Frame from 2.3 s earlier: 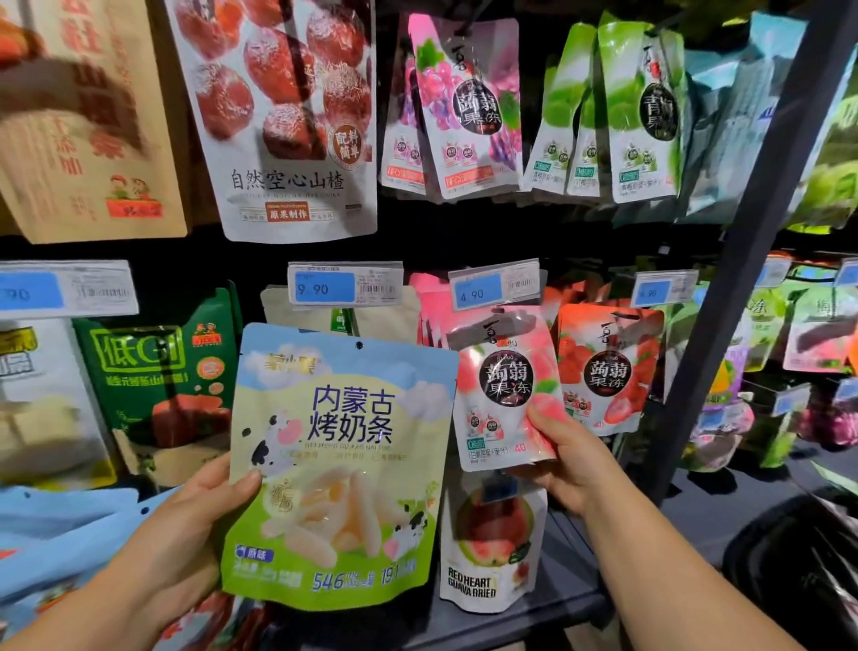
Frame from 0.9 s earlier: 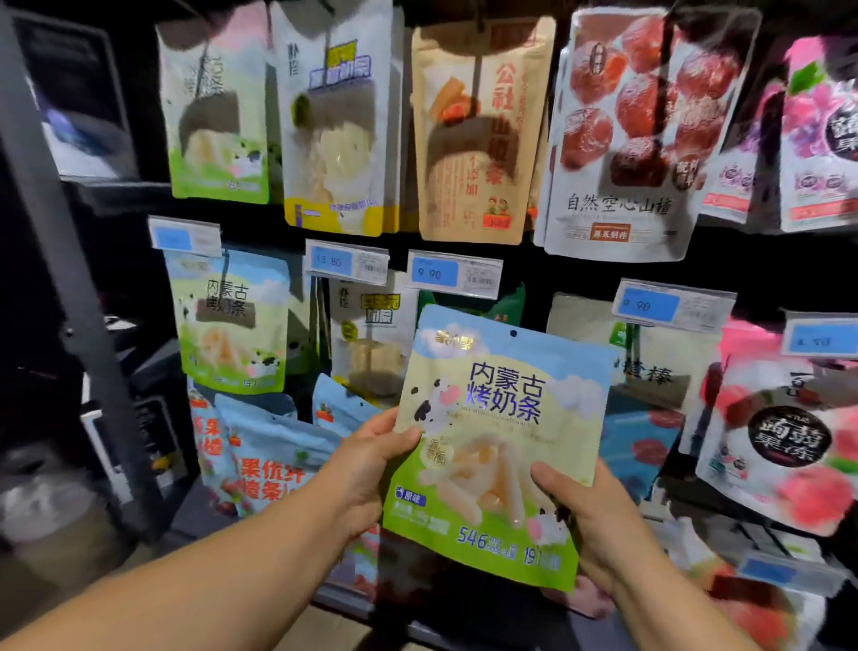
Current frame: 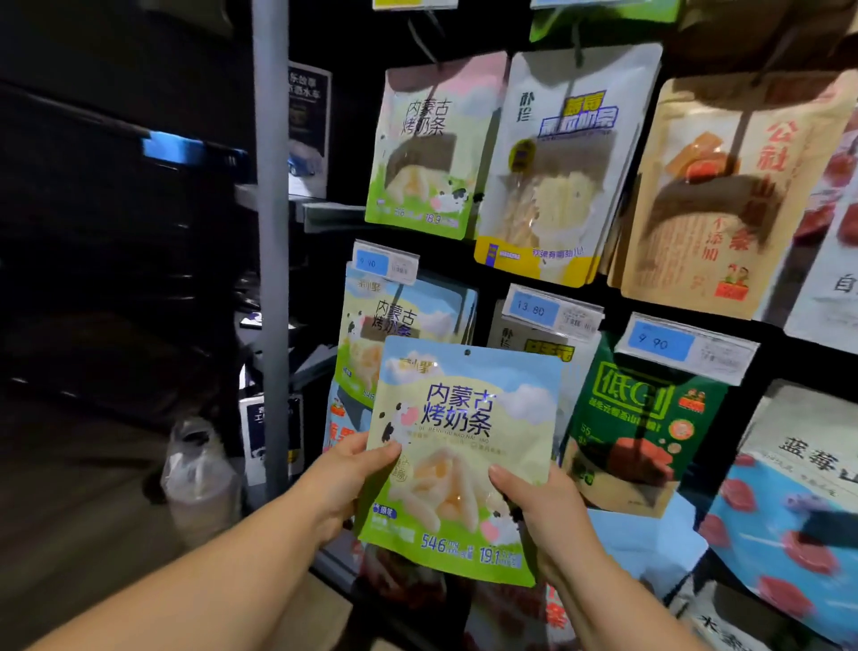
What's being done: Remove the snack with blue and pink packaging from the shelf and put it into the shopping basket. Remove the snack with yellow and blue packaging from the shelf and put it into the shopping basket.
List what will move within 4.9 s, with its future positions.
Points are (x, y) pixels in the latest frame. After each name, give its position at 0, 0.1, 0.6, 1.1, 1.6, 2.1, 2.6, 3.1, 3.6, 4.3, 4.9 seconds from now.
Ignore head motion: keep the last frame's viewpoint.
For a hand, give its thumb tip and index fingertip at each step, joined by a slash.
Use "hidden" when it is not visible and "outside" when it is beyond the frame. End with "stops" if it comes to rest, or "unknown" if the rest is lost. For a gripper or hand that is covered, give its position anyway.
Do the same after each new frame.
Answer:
blue and green baked milk stick pouch: (456, 456) (438, 439) (373, 374) (368, 353) (368, 350) (380, 345) (384, 342) (372, 345) hidden hidden hidden
left hand: (400, 446)/(406, 440) (386, 432)/(389, 428) (332, 377)/(334, 370) (330, 350)/(328, 338) (330, 347)/(330, 336) (351, 343)/(333, 325) (366, 350)/(338, 342) (439, 395)/(403, 380) outside/(840, 599) unknown
right hand: (488, 475)/(492, 456) (472, 455)/(473, 444) (406, 380)/(409, 379) (408, 362)/(404, 355) (407, 356)/(400, 355) (410, 355)/(408, 356) (413, 357)/(420, 375) (518, 412)/(507, 432) outside unknown

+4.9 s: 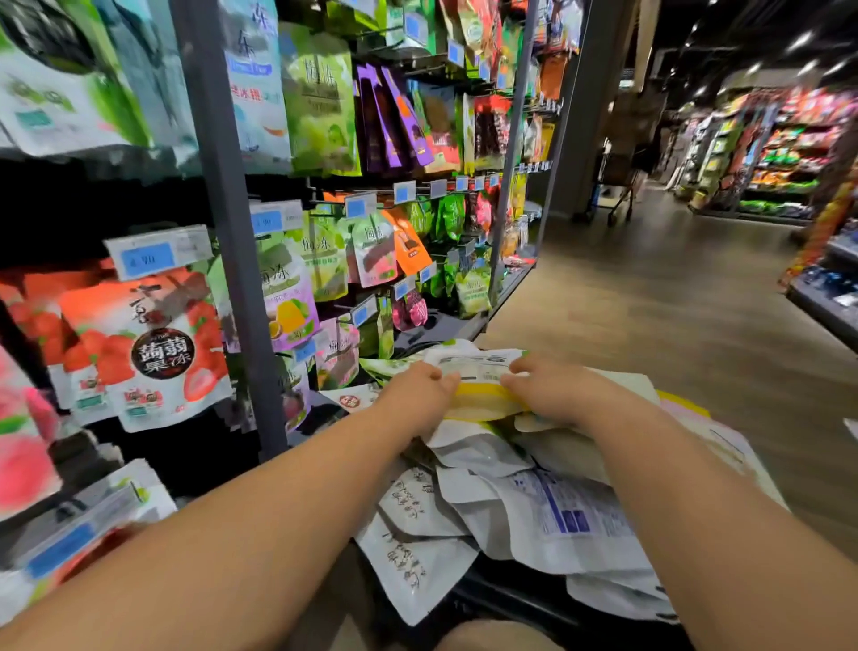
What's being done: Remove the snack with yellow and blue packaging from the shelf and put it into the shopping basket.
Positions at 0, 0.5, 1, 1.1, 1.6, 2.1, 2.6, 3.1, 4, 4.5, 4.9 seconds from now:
white and yellow milk stick pouch: (476, 376) (471, 376) (467, 359) (465, 348) (420, 306) (366, 309) (366, 349) (376, 377) (381, 396) (383, 394) (369, 395)
blue and cream hawthorn lollipop pouch: (623, 392) (623, 392) (623, 392) (623, 392) (623, 392) (623, 392) (623, 392) (623, 392) (649, 434) (554, 385) (573, 343)
left hand: (456, 367)/(441, 371) (450, 376)/(441, 372) (451, 355)/(441, 349) (454, 347)/(438, 335) (428, 329)/(405, 294) (391, 342)/(397, 335) (365, 402)/(377, 387) (371, 412)/(379, 401) (369, 431)/(379, 420) (372, 432)/(382, 422) (362, 432)/(373, 421)
right hand: (501, 368)/(507, 367) (497, 375)/(529, 349) (479, 354)/(475, 355) (473, 347)/(464, 347) (471, 293)/(403, 288) (352, 336)/(407, 279) (411, 327)/(436, 301) (504, 325)/(522, 324) (516, 415)/(545, 405) (551, 374)/(551, 388) (584, 312)/(597, 337)

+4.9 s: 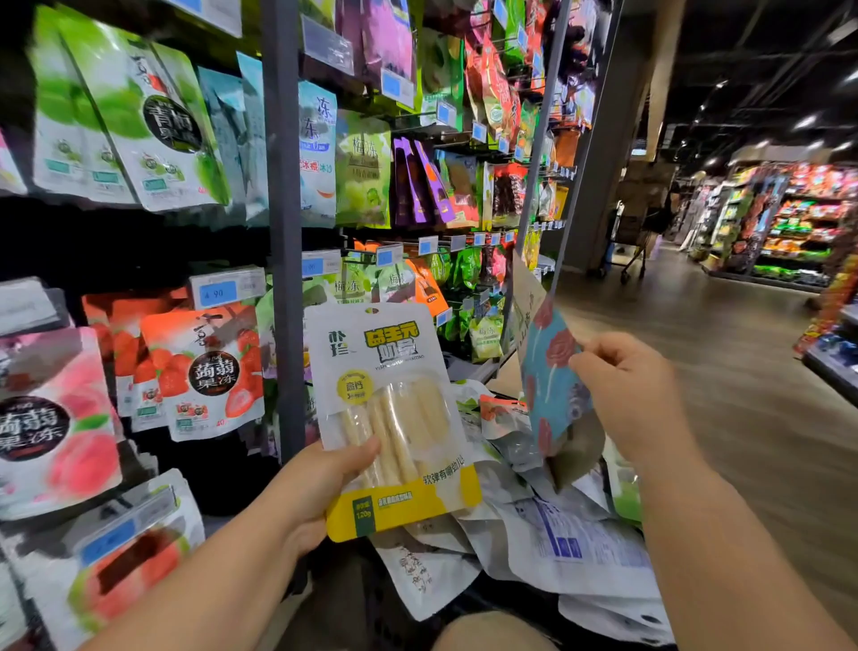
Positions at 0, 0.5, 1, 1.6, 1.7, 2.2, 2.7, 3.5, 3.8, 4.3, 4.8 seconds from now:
white and yellow milk stick pouch: (389, 416) (353, 409) (232, 411) outside outside outside outside hidden hidden hidden hidden
blue and cream hawthorn lollipop pouch: (552, 376) (512, 333) (353, 384) (134, 455) (98, 476) outside outside outside outside outside outside
left hand: (380, 449)/(389, 441) (351, 437)/(358, 432) (282, 424)/(304, 417) (27, 527)/(35, 507) outside outside outside unknown
right hand: (571, 356)/(582, 378) (593, 348)/(606, 361) (461, 390)/(475, 400) (195, 451)/(208, 419) (149, 490)/(161, 447) outside outside outside outside outside outside

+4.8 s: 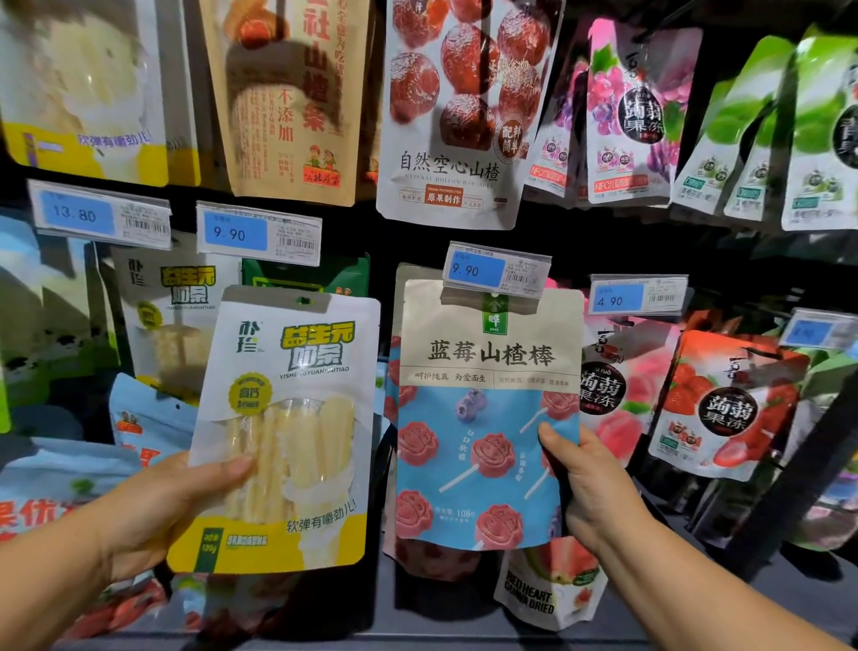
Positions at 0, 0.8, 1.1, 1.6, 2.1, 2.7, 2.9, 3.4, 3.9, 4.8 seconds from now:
white and yellow milk stick pouch: (282, 430) (282, 429) (293, 432) (314, 441) (267, 443) (113, 413) (84, 402) (90, 369) (105, 364) (139, 339)
blue and cream hawthorn lollipop pouch: (487, 413) (473, 406) (472, 393) (467, 384) stops
left hand: (242, 501)/(286, 449) (261, 484)/(281, 453) (282, 472)/(291, 459) (299, 485)/(305, 468) (248, 487)/(274, 469) (101, 456)/(130, 441) (67, 437)/(101, 425) (52, 415)/(89, 412) (74, 403)/(88, 401) (140, 384)/(56, 365)
right hand: (530, 430)/(518, 418) (522, 414)/(517, 407) (510, 408)/(508, 404) (495, 430)/(521, 424) (307, 487)/(328, 432) (187, 455)/(199, 412) (148, 446)/(170, 402) (160, 415)/(182, 378) (167, 403)/(183, 368) (210, 380)/(233, 371)

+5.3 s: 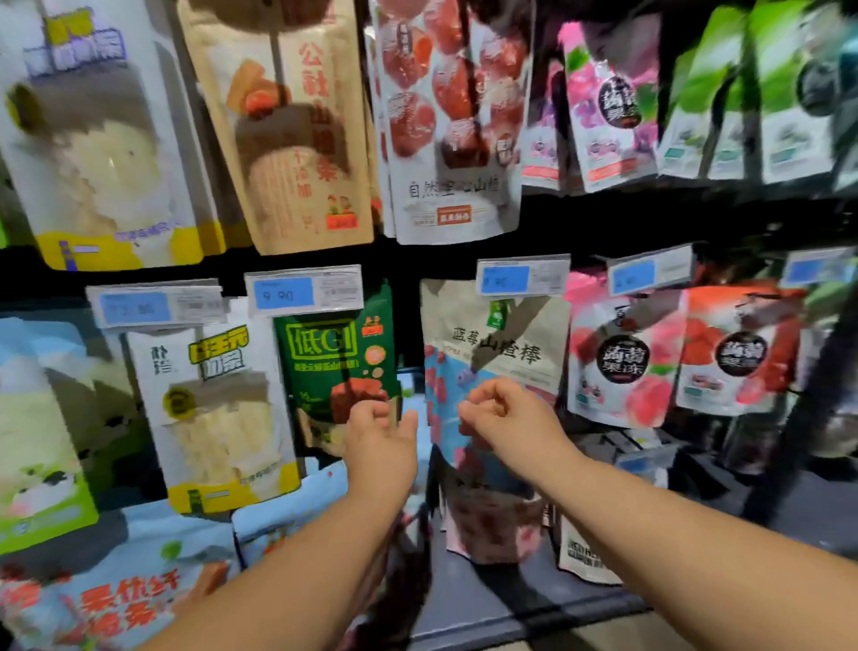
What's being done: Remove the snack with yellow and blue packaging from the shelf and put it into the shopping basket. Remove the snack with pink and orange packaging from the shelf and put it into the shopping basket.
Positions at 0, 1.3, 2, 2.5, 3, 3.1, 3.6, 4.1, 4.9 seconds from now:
left hand: (415, 412)/(391, 413) outside outside outside outside outside unknown

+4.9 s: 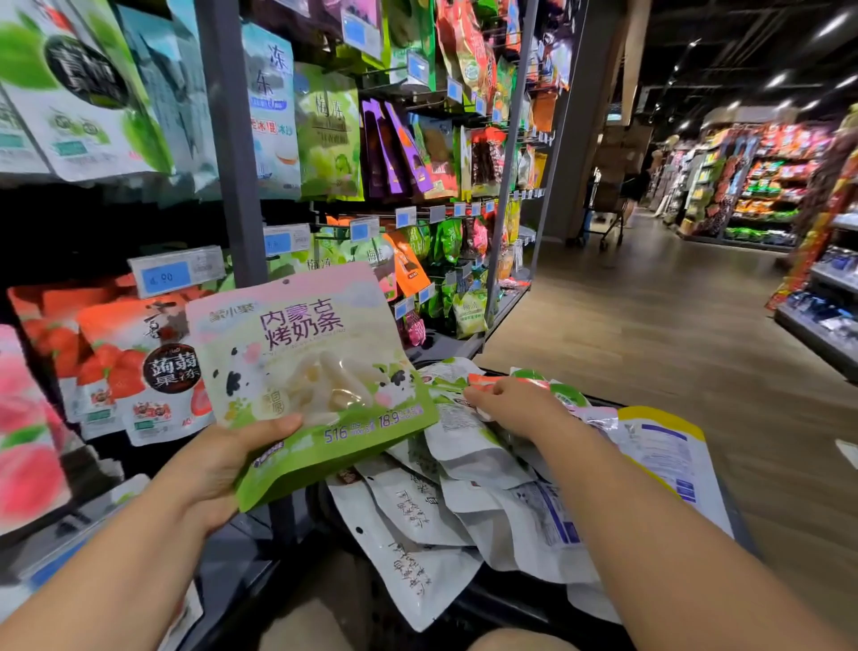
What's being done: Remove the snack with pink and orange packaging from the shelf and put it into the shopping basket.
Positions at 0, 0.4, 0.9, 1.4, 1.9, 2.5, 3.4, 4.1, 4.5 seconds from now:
pink and green baked milk stick pouch: (311, 378) (284, 387) (292, 387) (269, 397) (246, 399) (203, 406) outside outside outside
red strawberry jelly pouch: (489, 385) (477, 389) (448, 393) (447, 395) (479, 342) (376, 354) (196, 375) (192, 376) (189, 371)
left hand: (304, 428)/(324, 424) (276, 430)/(297, 423) (287, 433)/(302, 420) (268, 444)/(281, 440) (251, 455)/(266, 444) (237, 462)/(241, 431) outside outside outside
right hand: (459, 386)/(485, 404) (452, 409)/(478, 383) (460, 409)/(462, 403) (467, 418)/(461, 440) (529, 340)/(519, 346) (420, 366)/(408, 362) (185, 417)/(200, 396) (180, 416)/(201, 388) (174, 409)/(206, 381)

